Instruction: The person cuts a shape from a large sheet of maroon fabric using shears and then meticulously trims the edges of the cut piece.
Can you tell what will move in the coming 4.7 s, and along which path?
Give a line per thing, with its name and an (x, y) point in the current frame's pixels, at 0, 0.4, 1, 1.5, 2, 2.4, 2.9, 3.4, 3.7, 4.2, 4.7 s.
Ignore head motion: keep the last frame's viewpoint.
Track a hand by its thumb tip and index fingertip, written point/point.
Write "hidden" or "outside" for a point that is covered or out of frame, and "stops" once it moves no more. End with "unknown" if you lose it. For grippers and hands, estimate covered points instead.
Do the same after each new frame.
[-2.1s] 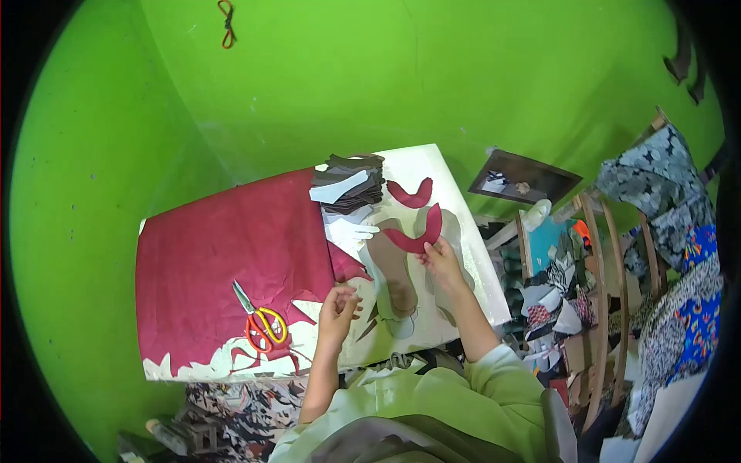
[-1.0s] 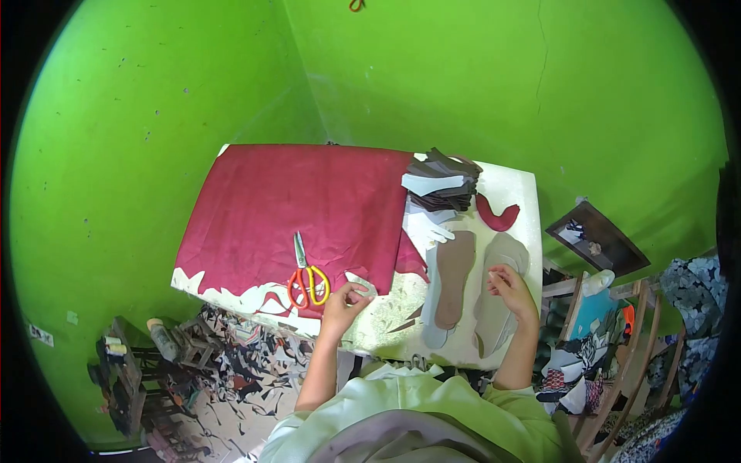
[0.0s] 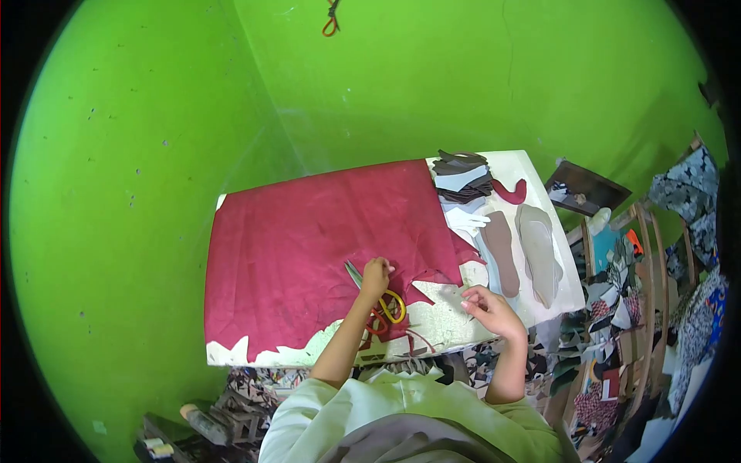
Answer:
shears with orange and yellow handles: (368, 292) (368, 292) (368, 292) (368, 292) (368, 292) (368, 292) (369, 295) (366, 296) (319, 300) (310, 355) (299, 363)
large maroon fabric sheet: (330, 249) (330, 249) (330, 249) (330, 249) (330, 249) (330, 249) (313, 245) (310, 250) stops
left hand: (393, 269)/(387, 268) (396, 288)/(392, 281) (393, 278)/(389, 275) (440, 305)/(438, 300) (343, 333)/(342, 331) (332, 372)/(334, 371) (260, 348)/(243, 350) (236, 343)/(244, 338) (251, 332)/(256, 330) (229, 325)/(238, 322) (225, 319)/(234, 315)
right hand: (464, 308)/(467, 297) (419, 295)/(428, 289) (463, 324)/(482, 314) (438, 313)/(443, 302) (452, 310)/(465, 294) (412, 333)/(422, 314) (369, 314)/(381, 292) (361, 307)/(364, 307) (315, 322)/(317, 314) (318, 360)/(319, 372) (313, 380)/(311, 381)

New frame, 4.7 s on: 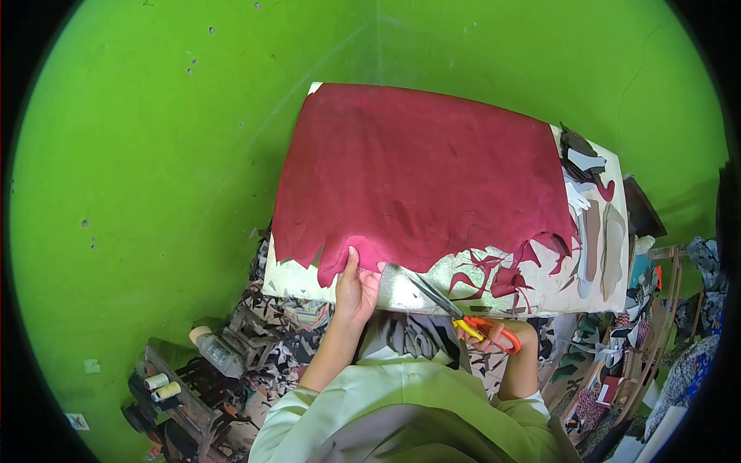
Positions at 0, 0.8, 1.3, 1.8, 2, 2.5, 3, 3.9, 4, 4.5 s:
shears with orange and yellow handles: (457, 316) (443, 305) (437, 300) (437, 302) (438, 301) (433, 292) (438, 296) (432, 280) stops
left hand: (351, 247)/(364, 241) (355, 250)/(366, 244) (359, 253)/(370, 254) (358, 252)/(372, 263) (359, 252)/(374, 261) (360, 259)/(372, 275) (366, 263)/(378, 267) stops
right hand: (485, 339)/(462, 338) (489, 310)/(441, 331) (469, 309)/(433, 326) (445, 334)/(440, 328) (444, 332)/(440, 325) (457, 299)/(431, 317) (448, 324)/(444, 321) (456, 281)/(433, 306) (461, 286)/(434, 305) (450, 310)/(444, 306)

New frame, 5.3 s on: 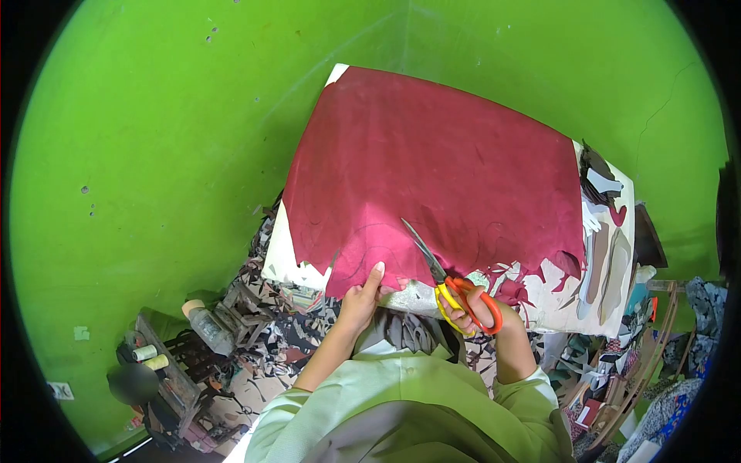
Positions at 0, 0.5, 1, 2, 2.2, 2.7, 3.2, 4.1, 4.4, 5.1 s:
shears with orange and yellow handles: (443, 279) (444, 276) (434, 260) (500, 275) (473, 246) (459, 233) (428, 234) (436, 242) (447, 252) (435, 245)
large maroon fabric sheet: (437, 175) (436, 176) (433, 176) (428, 176) (427, 177) (411, 174) (405, 173) (411, 173) stops
left hand: (376, 265)/(389, 270) (374, 267)/(386, 269) (372, 266)/(387, 269) (368, 270)/(376, 266) (365, 268)/(378, 270) (366, 269)/(378, 266) (379, 277)/(385, 292) (380, 274)/(391, 290) (379, 280)/(388, 287) (374, 280)/(387, 279)
right hand: (451, 296)/(445, 304) (462, 310)/(450, 301) (452, 289)/(439, 282) (518, 299)/(504, 300) (494, 246)/(481, 266) (482, 230)/(474, 252) (455, 224)/(446, 251) (457, 249)/(451, 260) (464, 259)/(453, 274) (462, 261)/(451, 260)

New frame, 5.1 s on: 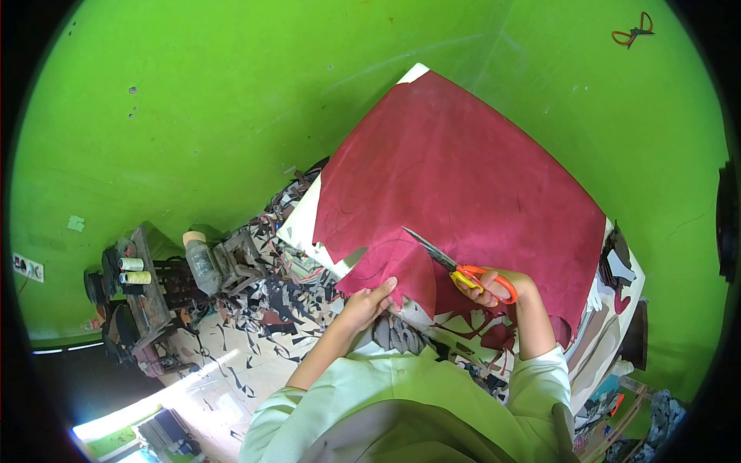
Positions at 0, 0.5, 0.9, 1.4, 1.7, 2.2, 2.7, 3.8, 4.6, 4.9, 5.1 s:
shears with orange and yellow handles: (456, 267) (455, 253) (455, 251) (438, 245) (442, 244) (425, 241) (423, 241) (442, 246) (545, 298) (556, 325) (595, 340)
maroon fabric piece with traced outline: hidden hidden hidden hidden hidden hidden (380, 289) (360, 276) (478, 305) (503, 332) (544, 334)
left hand: (390, 279)/(400, 283) (395, 286)/(405, 289) (390, 289)/(400, 294) (388, 292)/(397, 291) (384, 295)/(389, 286) (381, 295)/(386, 282) (377, 297)/(381, 286) (358, 286)/(365, 313) (468, 315)/(458, 317) (491, 335)/(486, 326) (535, 314)/(540, 292)
right hand: (476, 291)/(465, 286) (477, 255)/(462, 266) (467, 253)/(464, 263) (472, 246)/(463, 253) (468, 253)/(467, 252) (446, 241)/(451, 247) (453, 241)/(451, 245) (460, 255)/(465, 256) (511, 319)/(524, 310) (521, 342)/(538, 338) (563, 340)/(575, 338)

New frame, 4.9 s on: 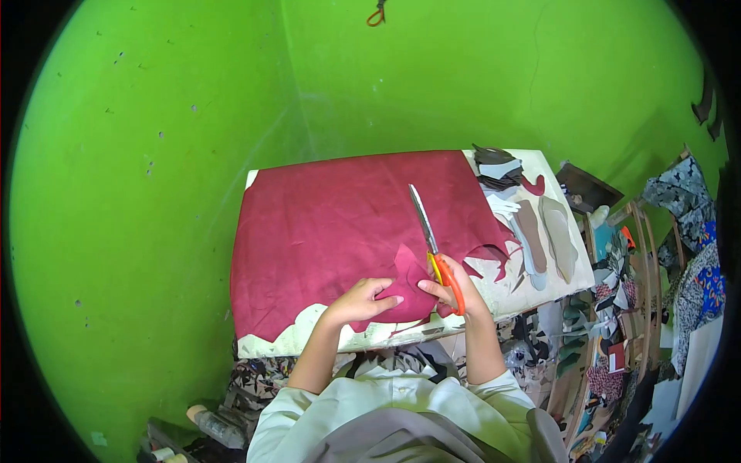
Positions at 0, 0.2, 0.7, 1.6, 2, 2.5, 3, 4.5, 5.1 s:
shears with orange and yellow handles: (434, 252) (480, 230) (553, 205) (552, 215) (531, 249) (531, 254) stops
maroon fabric piece with traced outline: (403, 292) (431, 266) (502, 226) (500, 216) (489, 217) (500, 223) (491, 228) (499, 224) (501, 225)
left hand: (398, 301)/(392, 299) (406, 261)/(395, 245) (508, 244)/(493, 226) (524, 228)/(511, 224) (515, 223)/(488, 220) (529, 225)/(497, 219) (521, 229)/(491, 225) (524, 231)/(498, 223) (525, 232)/(503, 223)
right hand: (418, 286)/(432, 272) (451, 256)/(464, 245) (530, 222)/(536, 215) (548, 224)/(539, 230) (547, 252)/(523, 252) (553, 263)/(530, 259) (550, 270)/(525, 267) (546, 256)/(530, 269) (542, 264)/(528, 273)

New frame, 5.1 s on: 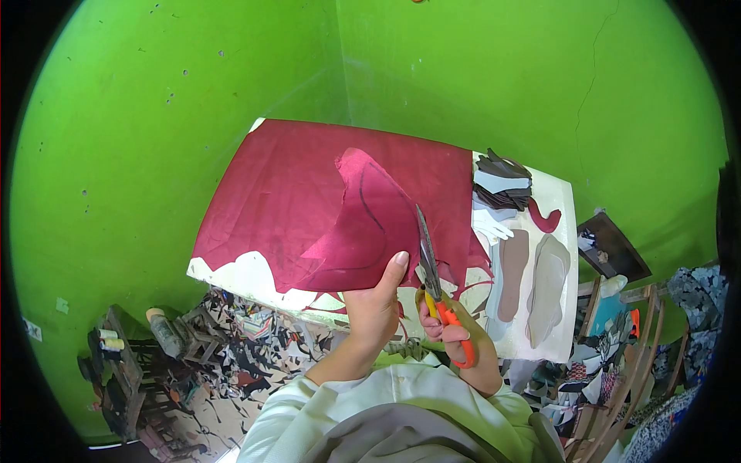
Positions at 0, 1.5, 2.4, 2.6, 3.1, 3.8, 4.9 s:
shears with orange and yellow handles: (435, 293) (441, 295) (447, 294) (449, 294) (451, 293) (453, 293) (457, 292)
maroon fabric piece with traced outline: (367, 231) (373, 235) (383, 235) (386, 236) (389, 238) (395, 240) (403, 242)
left hand: (400, 255)/(380, 232) (404, 260)/(386, 244) (409, 265)/(397, 254) (410, 267)/(399, 257) (412, 268)/(399, 258) (415, 271)/(403, 264) (416, 276)/(406, 270)
right hand: (441, 311)/(425, 313) (452, 308)/(429, 308) (456, 321)/(439, 312) (458, 308)/(436, 311) (459, 308)/(436, 308) (473, 306)/(444, 302) (461, 305)/(443, 309)

